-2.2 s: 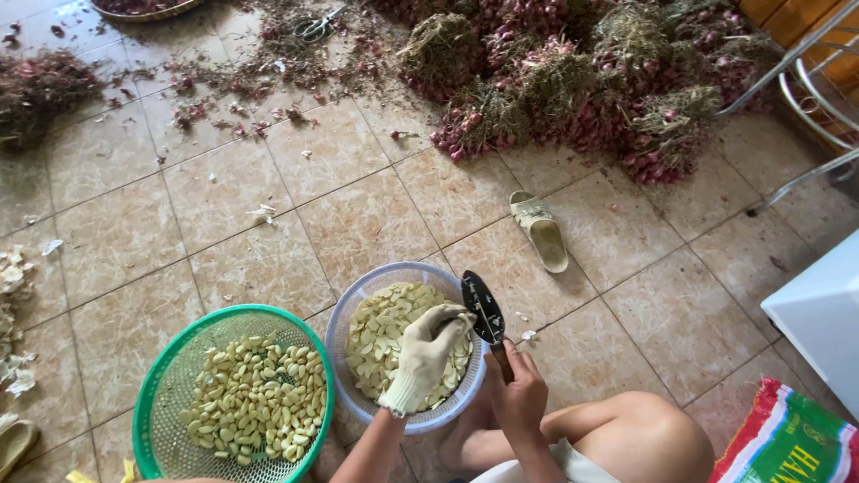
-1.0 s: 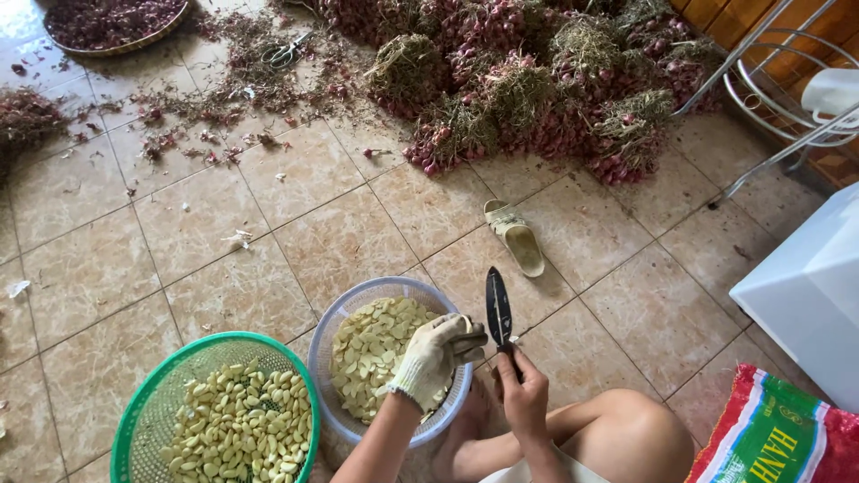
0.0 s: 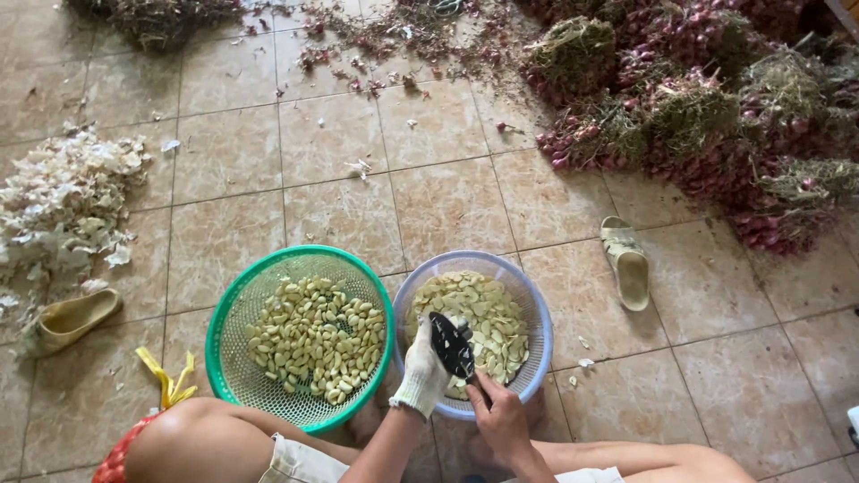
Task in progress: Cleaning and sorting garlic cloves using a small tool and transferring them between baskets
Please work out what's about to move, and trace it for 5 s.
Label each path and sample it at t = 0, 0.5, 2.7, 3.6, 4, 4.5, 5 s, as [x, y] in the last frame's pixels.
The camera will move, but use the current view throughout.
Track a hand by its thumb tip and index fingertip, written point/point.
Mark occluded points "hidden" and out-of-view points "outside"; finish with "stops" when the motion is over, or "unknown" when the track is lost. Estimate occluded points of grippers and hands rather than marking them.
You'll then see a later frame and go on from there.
black slicing knife with wooden handle: [456, 354] [455, 345] [461, 337] [483, 319] [474, 318] stops
left hand: [426, 314]/[452, 313] [423, 318]/[449, 311] [421, 316]/[456, 322] [415, 324]/[413, 313] [343, 335]/[339, 322] [353, 333]/[359, 327] [452, 369]/[463, 348]
right hand: [468, 387]/[476, 368] [466, 377]/[473, 358] [470, 368]/[481, 349] [489, 357]/[501, 333] [479, 356]/[492, 333] [477, 357]/[491, 335] [460, 360]/[468, 356]

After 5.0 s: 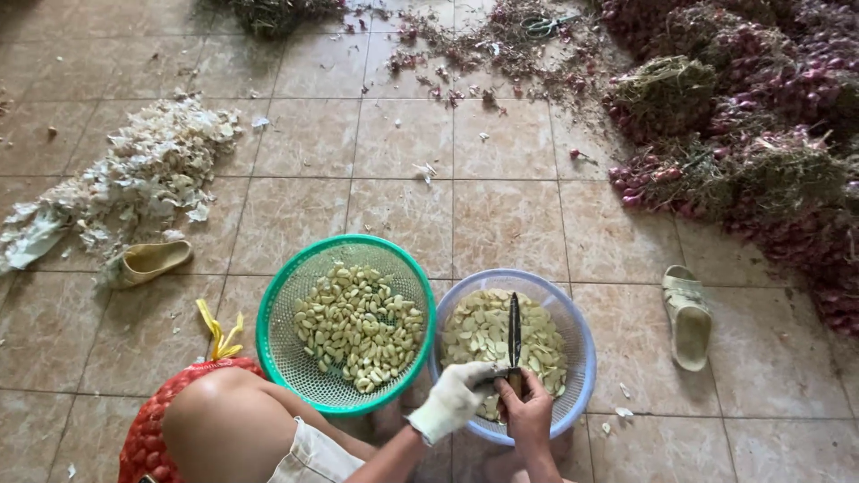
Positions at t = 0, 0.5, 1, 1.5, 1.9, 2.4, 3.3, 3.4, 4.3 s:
black slicing knife with wooden handle: [515, 342] [507, 348] [483, 367] [489, 369] [496, 358] [491, 366] [511, 352] [525, 348] [511, 342]
left hand: [490, 387]/[506, 367] [503, 382]/[509, 374] [453, 330]/[485, 335] [470, 333]/[494, 337] [476, 333]/[495, 346] [472, 329]/[495, 328] [500, 350]/[499, 350] [492, 358]/[494, 347] [411, 337]/[424, 319]
right hand: [497, 379]/[506, 377] [500, 397]/[513, 373] [487, 399]/[500, 384] [491, 401]/[495, 396] [500, 392]/[506, 386] [496, 397]/[504, 386] [518, 391]/[529, 370] [527, 387]/[540, 368] [508, 380]/[523, 367]

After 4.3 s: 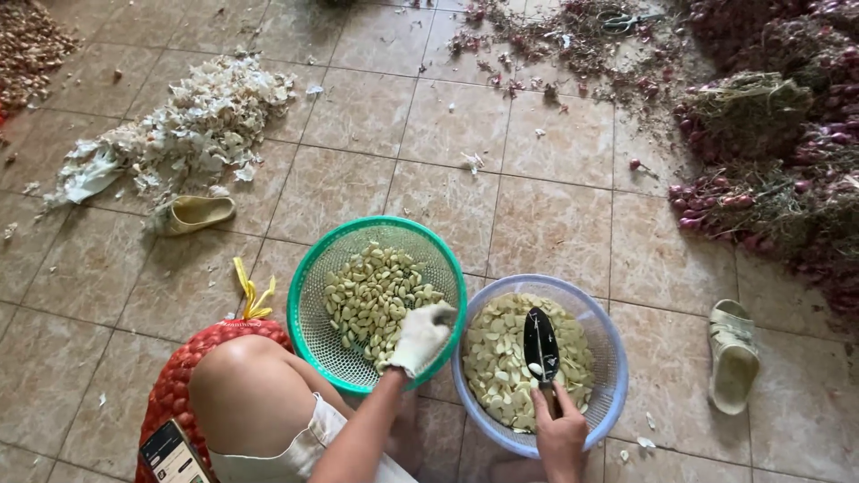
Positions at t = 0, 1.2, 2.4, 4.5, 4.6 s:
black slicing knife with wooden handle: [542, 354] [506, 376] [536, 362] [519, 366] [519, 368]
left hand: [440, 332]/[455, 316] [477, 333]/[504, 338] [492, 339]/[522, 347] [495, 364]/[514, 347] [493, 333]/[519, 332]
right hand: [534, 393]/[550, 382] [512, 413]/[520, 401] [531, 399]/[538, 396] [516, 403]/[529, 392] [516, 403]/[530, 393]

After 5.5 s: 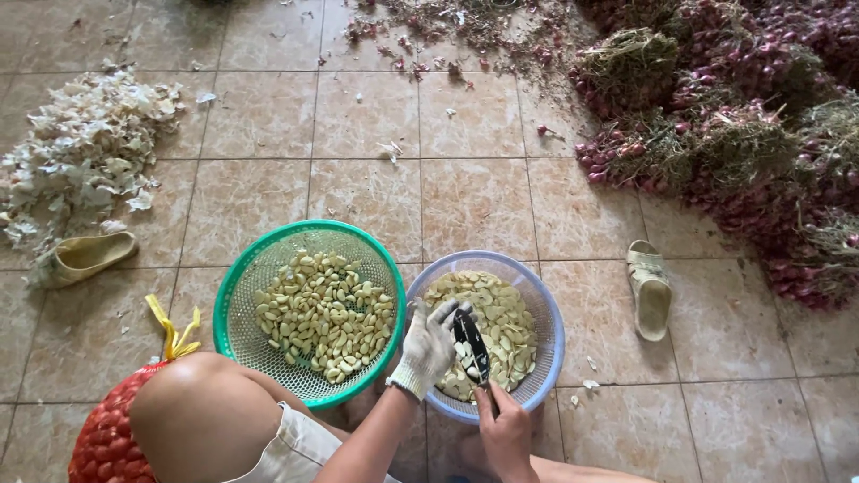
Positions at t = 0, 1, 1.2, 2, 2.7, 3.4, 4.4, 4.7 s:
black slicing knife with wooden handle: [472, 352] [483, 334] [488, 335] [487, 322] [481, 325] [481, 331] [465, 347] [479, 328]
left hand: [418, 300]/[454, 302] [466, 320]/[467, 332] [481, 344]/[482, 345] [342, 331]/[347, 331] [442, 362]/[451, 344] [445, 341]/[460, 335] [437, 320]/[465, 317] [440, 321]/[469, 328]
right hand: [476, 393]/[486, 380] [483, 372]/[499, 354] [493, 373]/[505, 352] [489, 361]/[505, 340] [471, 362]/[473, 359] [475, 369]/[486, 357] [471, 380]/[476, 369] [481, 364]/[488, 360]

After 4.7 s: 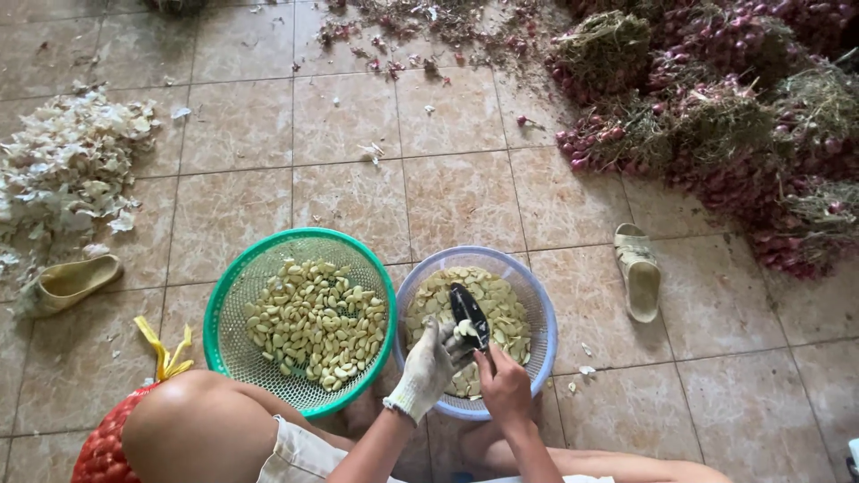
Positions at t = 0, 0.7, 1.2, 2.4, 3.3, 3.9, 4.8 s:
black slicing knife with wooden handle: [471, 323] [473, 338] [456, 356] [479, 322] [471, 317] [490, 331] [458, 332]
left hand: [431, 319]/[460, 324] [425, 309]/[461, 310] [415, 304]/[452, 303] [462, 340]/[466, 325] [391, 313]/[394, 300] [434, 323]/[436, 310] [444, 326]/[456, 323]
right hand: [475, 359]/[482, 354] [477, 371]/[491, 357] [469, 389]/[476, 372] [488, 359]/[498, 335] [471, 357]/[482, 341] [488, 369]/[498, 354] [463, 362]/[473, 348]

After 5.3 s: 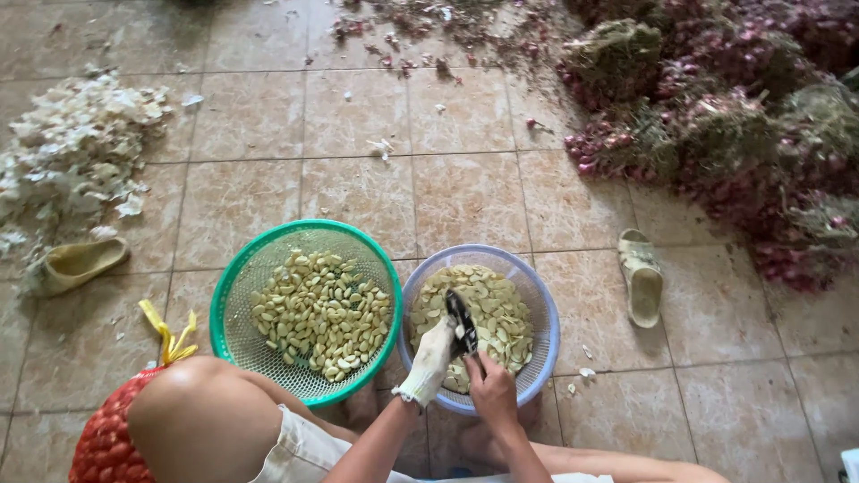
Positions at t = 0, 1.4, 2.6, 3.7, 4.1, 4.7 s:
black slicing knife with wooden handle: [464, 330] [459, 343] [482, 320] [487, 334] [463, 349] [501, 330]
left hand: [450, 320]/[462, 328] [432, 306]/[455, 305] [370, 294]/[378, 288] [454, 328]/[460, 319] [432, 315]/[455, 315] [434, 331]/[431, 312]
right hand: [467, 361]/[470, 361] [464, 375]/[475, 360] [483, 354]/[500, 336] [487, 371]/[493, 368] [471, 386]/[483, 367] [502, 366]/[507, 357]

